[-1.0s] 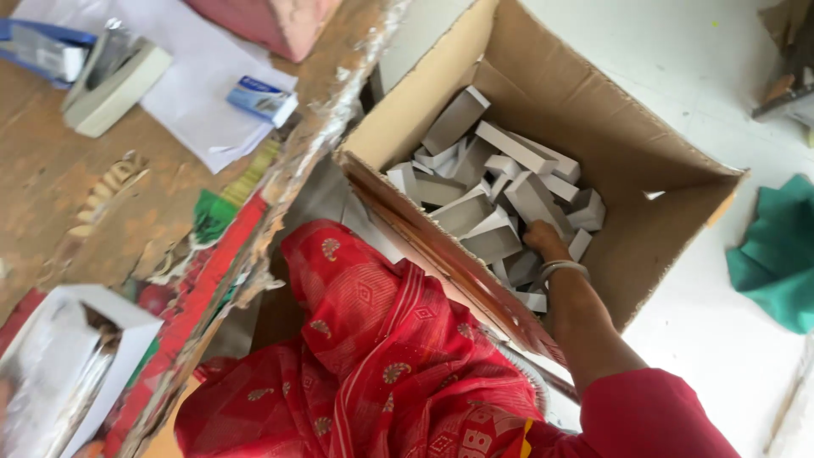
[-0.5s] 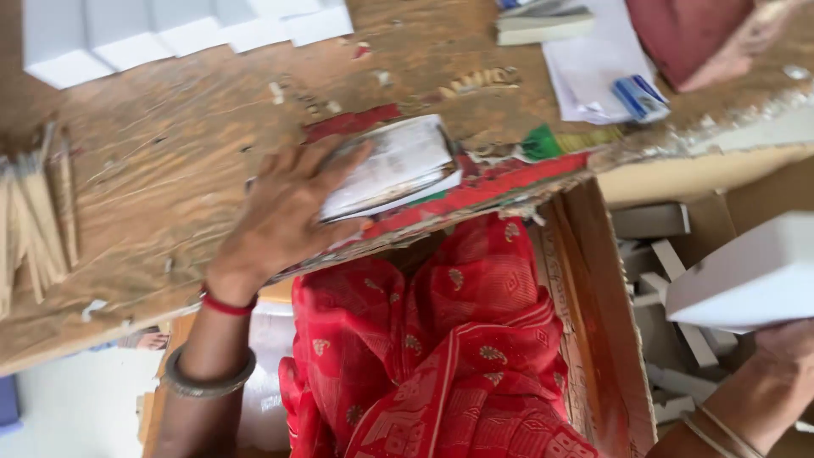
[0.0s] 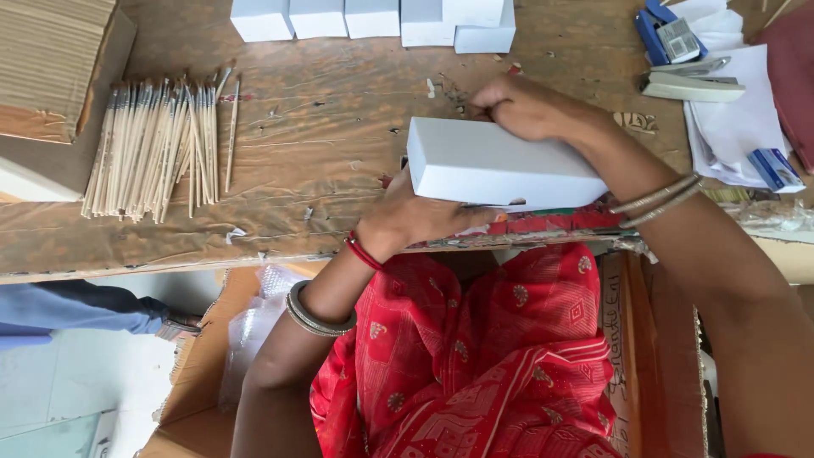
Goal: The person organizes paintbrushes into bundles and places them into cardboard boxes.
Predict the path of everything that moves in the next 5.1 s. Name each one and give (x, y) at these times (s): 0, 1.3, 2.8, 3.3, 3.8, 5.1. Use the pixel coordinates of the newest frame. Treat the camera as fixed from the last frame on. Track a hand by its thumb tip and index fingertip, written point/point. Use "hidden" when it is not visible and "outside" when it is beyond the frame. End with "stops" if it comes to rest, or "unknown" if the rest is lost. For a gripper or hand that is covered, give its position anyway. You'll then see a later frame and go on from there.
white cardboard box lid: (504, 164) (528, 197) (568, 158) (567, 158) (569, 148) (627, 97)
left hand: (498, 216)/(499, 169) (411, 255)/(409, 245) (522, 172)/(520, 164) (521, 172)/(519, 161) (515, 167)/(528, 150) (607, 117)/(619, 57)
right hand: (501, 110)/(492, 122) (476, 247)/(441, 182) outside outside outside (635, 213)/(629, 189)

